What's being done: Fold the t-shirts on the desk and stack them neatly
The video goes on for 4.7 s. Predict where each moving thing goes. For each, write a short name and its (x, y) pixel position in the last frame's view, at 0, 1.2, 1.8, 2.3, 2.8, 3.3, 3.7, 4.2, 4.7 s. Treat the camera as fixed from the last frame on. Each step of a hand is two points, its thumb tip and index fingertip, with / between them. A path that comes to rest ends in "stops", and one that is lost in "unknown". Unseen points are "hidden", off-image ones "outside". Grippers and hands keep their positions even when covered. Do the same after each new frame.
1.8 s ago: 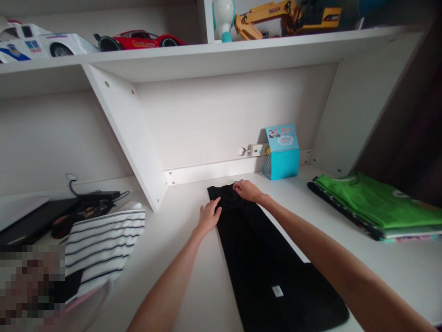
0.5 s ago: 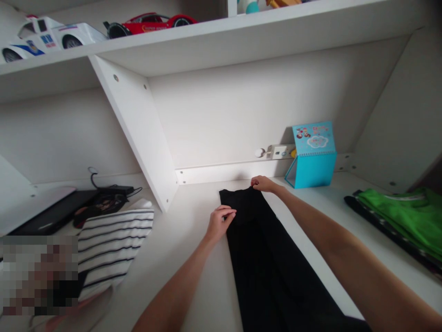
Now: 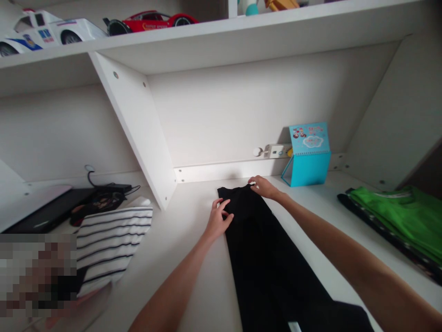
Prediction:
black t-shirt with white lettering: (269, 260) (266, 272) (274, 276) (267, 261) (263, 261) (271, 277) (280, 292) (305, 321) (264, 258)
left hand: (231, 215)/(231, 201) (232, 201)/(234, 196) (242, 211)/(235, 200) (241, 210)/(227, 198) (241, 211)/(228, 199) (244, 211)/(235, 200) outside (266, 330)/(263, 295) (236, 221)/(236, 221)
right hand: (253, 186)/(249, 183) outside (259, 221)/(257, 205) (243, 197)/(254, 187) (232, 194)/(230, 186) outside outside (368, 314)/(350, 305) (269, 213)/(265, 211)

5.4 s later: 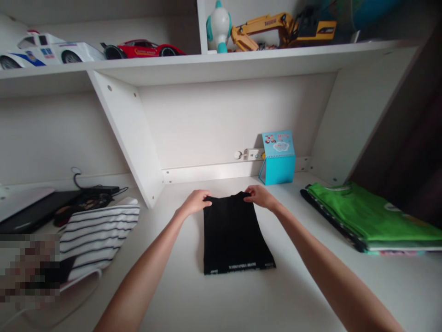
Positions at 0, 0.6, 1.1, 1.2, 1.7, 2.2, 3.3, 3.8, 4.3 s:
black t-shirt with white lettering: (233, 234) (244, 246) (252, 250) (254, 249) (264, 262) (347, 242) (366, 208) (377, 213) (411, 228)
left hand: (211, 203)/(212, 200) (215, 224)/(225, 217) (222, 235)/(224, 225) (222, 235)/(221, 224) (240, 261)/(239, 239) (306, 227)/(305, 203) (386, 236)/(380, 224) (274, 239)/(277, 235) (121, 217)/(121, 214)
right hand: (246, 198)/(246, 194) (255, 235)/(245, 232) (277, 247)/(278, 249) (282, 243)/(283, 243) (287, 247)/(284, 243) (367, 226)/(359, 220) (409, 206)/(397, 200) unknown

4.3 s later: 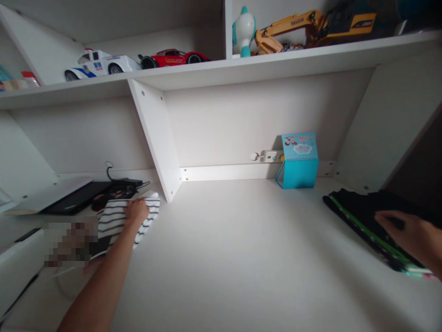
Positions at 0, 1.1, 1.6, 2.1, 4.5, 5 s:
white t-shirt with black stripes: (126, 224) (226, 244) (286, 210) (287, 251) (252, 246) (248, 240)
left hand: (146, 206)/(146, 204) (279, 258)/(283, 244) (218, 174)/(206, 174) (199, 147)/(198, 147) (221, 202)/(215, 195) (221, 201)/(215, 194)

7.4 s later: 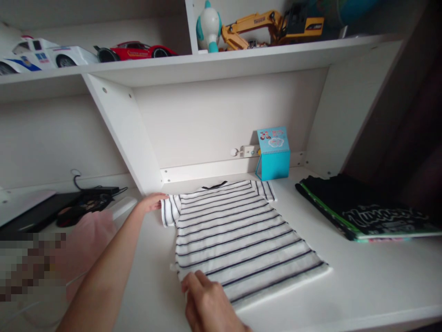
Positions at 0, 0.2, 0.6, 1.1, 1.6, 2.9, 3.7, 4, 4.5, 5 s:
white t-shirt with black stripes: (238, 238) (244, 240) (250, 235) (250, 236) (249, 236) (237, 246) (233, 243) (235, 240) (240, 237) (227, 236)
left hand: (171, 195)/(169, 197) (183, 180)/(184, 182) (217, 184)/(216, 182) (214, 197)/(215, 194) (219, 200)/(217, 191) (210, 193)/(211, 188) (213, 195)/(214, 192) (211, 196)/(210, 192) (218, 199)/(212, 192) unknown
right hand: (195, 304)/(182, 292) (222, 281)/(209, 276) (237, 290)/(229, 292) (233, 296)/(230, 293) (235, 286)/(223, 278) (223, 214)/(222, 205) (270, 262)/(266, 261) (267, 261)/(262, 263) (235, 184)/(233, 184) (233, 180)/(236, 182)

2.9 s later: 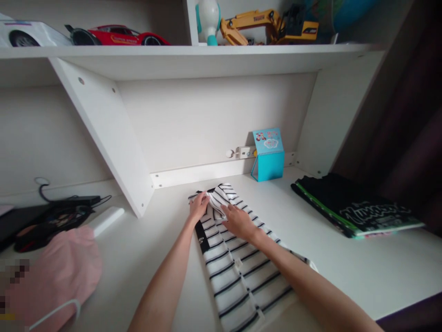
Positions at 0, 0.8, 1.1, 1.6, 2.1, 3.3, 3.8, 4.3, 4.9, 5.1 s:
white t-shirt with black stripes: (242, 254) (238, 252) (241, 249) (242, 243) (229, 242) (233, 256) (237, 260) (251, 276) (235, 243) (234, 243)
left hand: (208, 197)/(209, 192) (212, 200)/(212, 197) (210, 201)/(208, 196) (217, 204)/(210, 196) unknown
right hand: (226, 221)/(223, 211) (283, 271)/(278, 270) (281, 271)/(276, 273) (233, 187)/(231, 187) (231, 183)/(234, 185) outside/(279, 289) outside/(279, 309) (285, 247)/(273, 240) (249, 209)/(248, 207) (249, 212)/(247, 207)

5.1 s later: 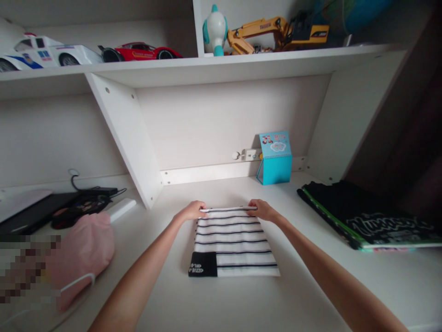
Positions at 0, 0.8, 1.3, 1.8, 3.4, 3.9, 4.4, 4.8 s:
white t-shirt with black stripes: (232, 241) (239, 212) (243, 251) (238, 247) outside (408, 205) (362, 213) (362, 213)
pink t-shirt: (80, 255) (80, 255) (80, 255) (80, 255) (80, 255) (80, 255) (79, 257) (89, 240)
left hand: (207, 216)/(206, 214) (206, 195)/(209, 192) (246, 288)/(253, 278) (215, 229)/(208, 212) (334, 197)/(327, 177) (289, 229)/(284, 211) (119, 211)/(116, 215) (126, 200)/(130, 198)
right hand: (249, 213)/(248, 208) (266, 232)/(257, 226) (259, 238)/(249, 226) (251, 234)/(250, 215) (408, 182)/(396, 174) unknown

